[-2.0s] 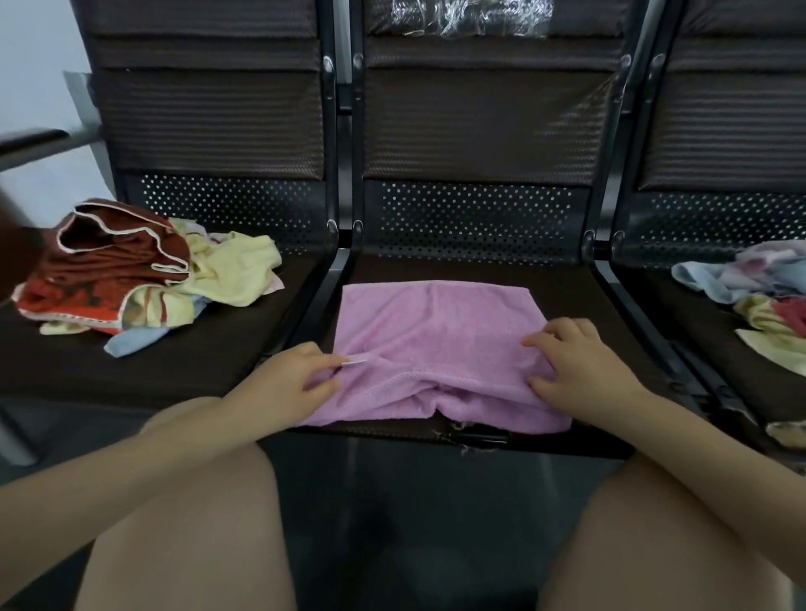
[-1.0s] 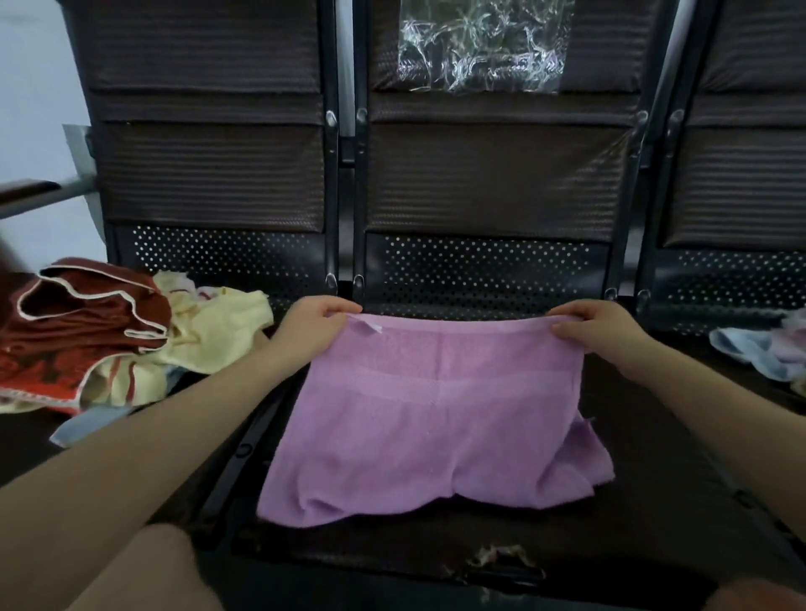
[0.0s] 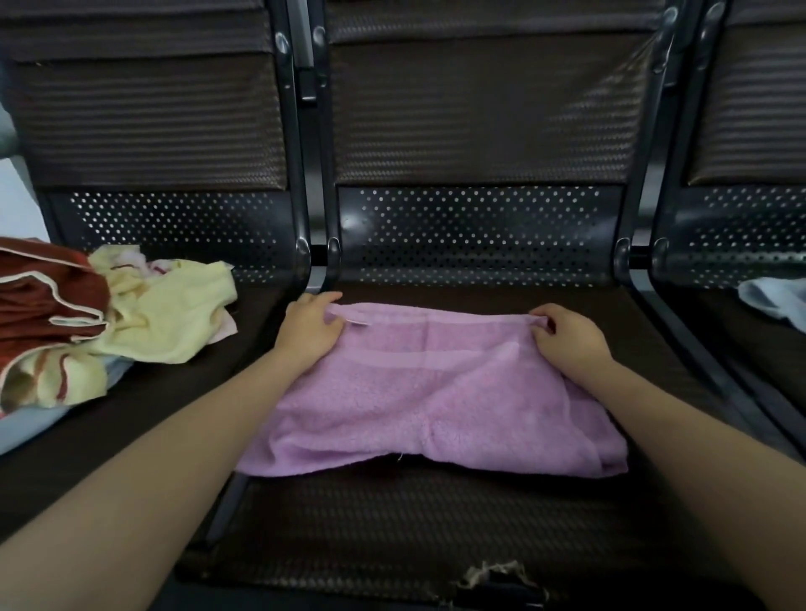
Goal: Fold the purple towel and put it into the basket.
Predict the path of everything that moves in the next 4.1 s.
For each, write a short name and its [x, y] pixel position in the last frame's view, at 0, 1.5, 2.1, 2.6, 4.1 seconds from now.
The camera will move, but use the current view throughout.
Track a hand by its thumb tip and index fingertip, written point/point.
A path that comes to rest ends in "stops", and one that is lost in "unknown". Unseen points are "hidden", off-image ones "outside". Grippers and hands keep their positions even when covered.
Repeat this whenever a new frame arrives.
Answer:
purple towel: [435, 391] [425, 428] [430, 427] [417, 437] [412, 426]
left hand: [337, 316]/[338, 293] [235, 219]/[245, 203] [312, 299]/[298, 279] [377, 574]/[404, 518] [257, 443]/[274, 424]
right hand: [536, 321]/[530, 317] [610, 201]/[585, 200] [517, 296]/[539, 274] [477, 548]/[445, 520] [596, 434]/[549, 416]

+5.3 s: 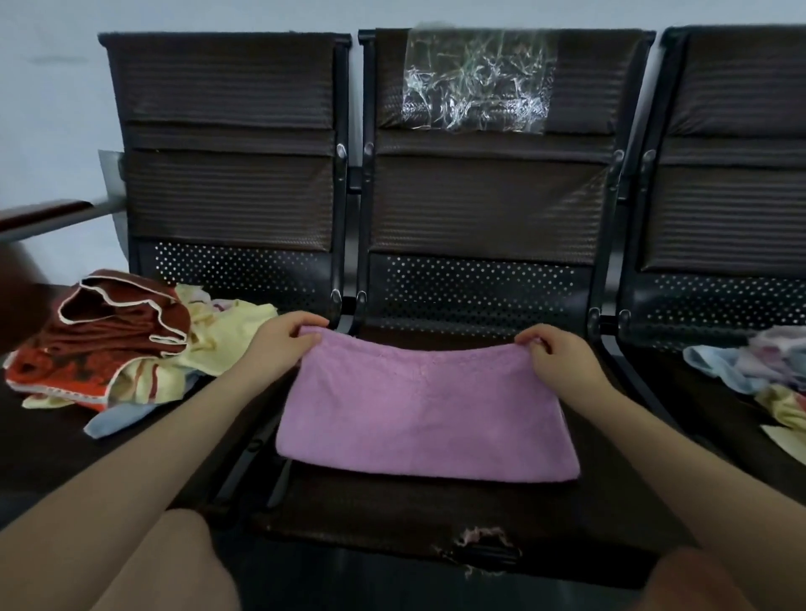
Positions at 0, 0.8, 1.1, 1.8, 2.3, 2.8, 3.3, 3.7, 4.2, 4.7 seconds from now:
purple towel: [426, 411] [429, 416] [422, 412] [391, 413] [427, 420] [402, 436] [409, 431] [412, 435] [252, 397] outside
left hand: [317, 336]/[329, 322] [319, 424]/[314, 401] [323, 421]/[318, 402] [392, 425]/[391, 400] [456, 461]/[467, 454] [362, 405]/[370, 394] [367, 431]/[359, 404] [377, 439]/[374, 416] [192, 395]/[196, 373] outside
right hand: [534, 340]/[516, 335] [533, 398]/[530, 373] [510, 369]/[510, 331] [446, 417]/[452, 388] [482, 374]/[467, 348] [408, 397]/[399, 392] [428, 418]/[444, 395] [412, 425]/[415, 387] [240, 379]/[247, 325] outside

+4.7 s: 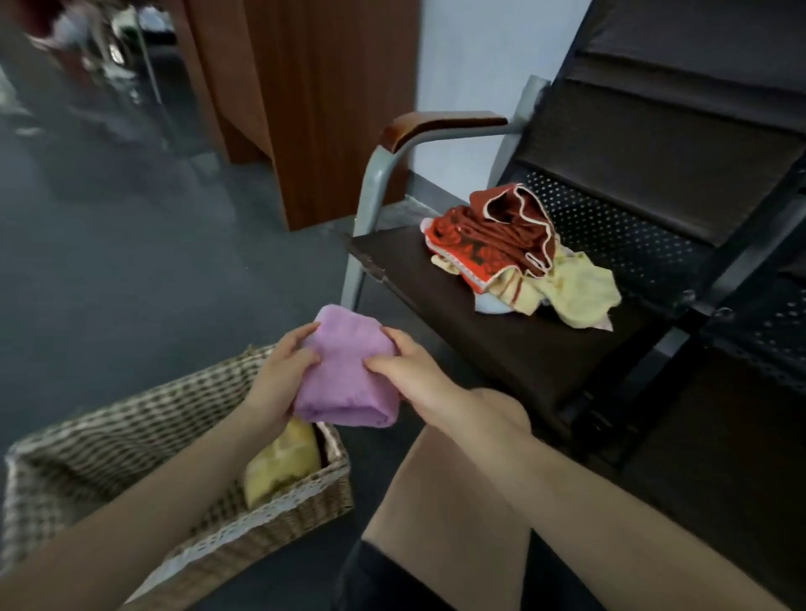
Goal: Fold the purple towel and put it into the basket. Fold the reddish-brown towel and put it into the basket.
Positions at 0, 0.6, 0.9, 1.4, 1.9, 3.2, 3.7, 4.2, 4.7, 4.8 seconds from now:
purple towel: [348, 368] [273, 446] [276, 443] [273, 448] [273, 448] hidden hidden hidden hidden hidden
reddish-brown towel with leaf border: [494, 237] [494, 237] [494, 237] [494, 237] [493, 237] outside outside [802, 512] outside outside
left hand: [322, 347]/[324, 326] [263, 451]/[244, 418] [265, 446]/[256, 421] [299, 356]/[298, 331] [441, 251]/[441, 241] outside outside [734, 431]/[744, 434] outside outside
right hand: [378, 371]/[381, 364] [290, 446]/[301, 402] [287, 442]/[300, 413] [391, 348]/[385, 336] [544, 247]/[544, 235] outside outside outside outside outside

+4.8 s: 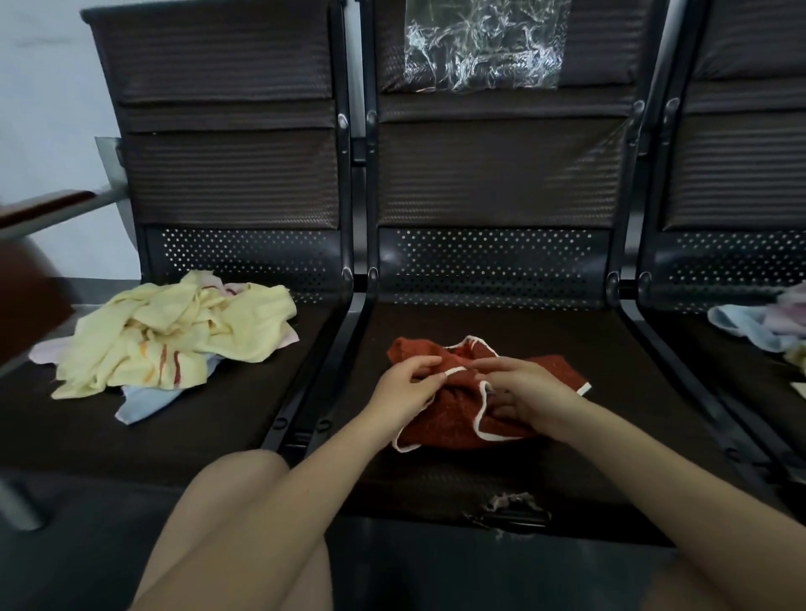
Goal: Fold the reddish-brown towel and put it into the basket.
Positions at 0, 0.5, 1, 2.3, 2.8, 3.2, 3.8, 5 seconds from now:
reddish-brown towel with leaf border: [469, 397] [468, 382] [456, 394] [468, 381] [473, 350] [472, 351] [481, 353] [451, 363]
left hand: [446, 372]/[445, 355] [381, 327]/[391, 308] [396, 362]/[380, 343] [381, 363]/[386, 338] [410, 335]/[400, 317] [428, 351]/[417, 338] [429, 319]/[430, 304] [394, 391]/[414, 378]
right hand: [474, 381]/[464, 369] [516, 345]/[503, 325] [512, 356]/[523, 362] [537, 331]/[529, 304] [536, 309]/[544, 308] [532, 371]/[532, 352] [547, 340]/[541, 325] [535, 384]/[514, 365]

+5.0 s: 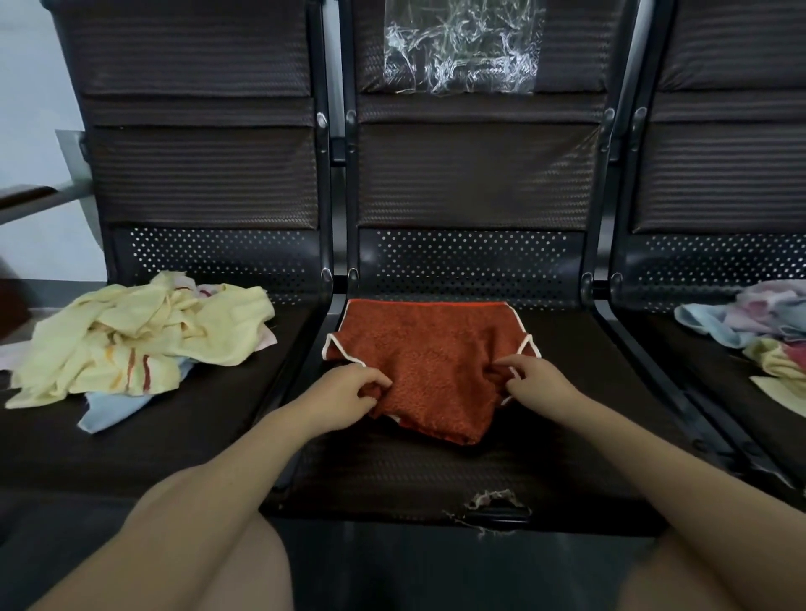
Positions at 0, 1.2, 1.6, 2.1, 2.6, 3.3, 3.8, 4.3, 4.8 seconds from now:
reddish-brown towel with leaf border: [432, 363] [444, 383] [443, 384] [459, 412] [455, 418] [448, 402] [440, 389] [441, 374] [446, 368]
left hand: [375, 392]/[395, 378] [382, 414]/[375, 377] [375, 450]/[388, 417] [345, 454]/[367, 428] [432, 498]/[438, 455] [454, 489]/[464, 479] [407, 379]/[434, 371] [395, 377]/[410, 365] [364, 358]/[347, 342]
right hand: [514, 382]/[494, 364] [534, 424]/[542, 389] [537, 418]/[525, 398] [610, 422]/[590, 414] [560, 416]/[555, 404] [526, 484]/[500, 454] [493, 399]/[469, 388] [508, 368]/[489, 364] [516, 369]/[543, 335]

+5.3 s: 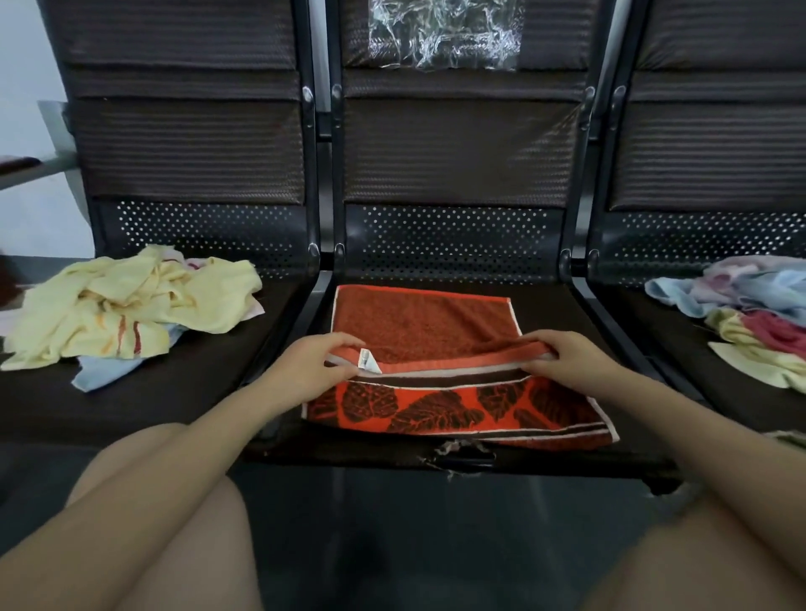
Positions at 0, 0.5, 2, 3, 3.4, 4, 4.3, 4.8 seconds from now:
reddish-brown towel with leaf border: [443, 365] [452, 401] [444, 380] [433, 385] [431, 385] [430, 222] [430, 236] [423, 380]
left hand: [357, 369]/[367, 346] [338, 412]/[348, 385] [350, 296]/[361, 288] [340, 332]/[338, 312] [351, 314]/[359, 299] [298, 135]/[308, 95] [268, 76]/[279, 34] [320, 269]/[323, 252]
right hand: [521, 367]/[512, 348] [554, 399]/[539, 364] [507, 320]/[513, 318] [492, 307]/[489, 298] [497, 305]/[489, 287] [602, 78]/[591, 61] [623, 53]/[614, 19] [518, 255]/[507, 245]

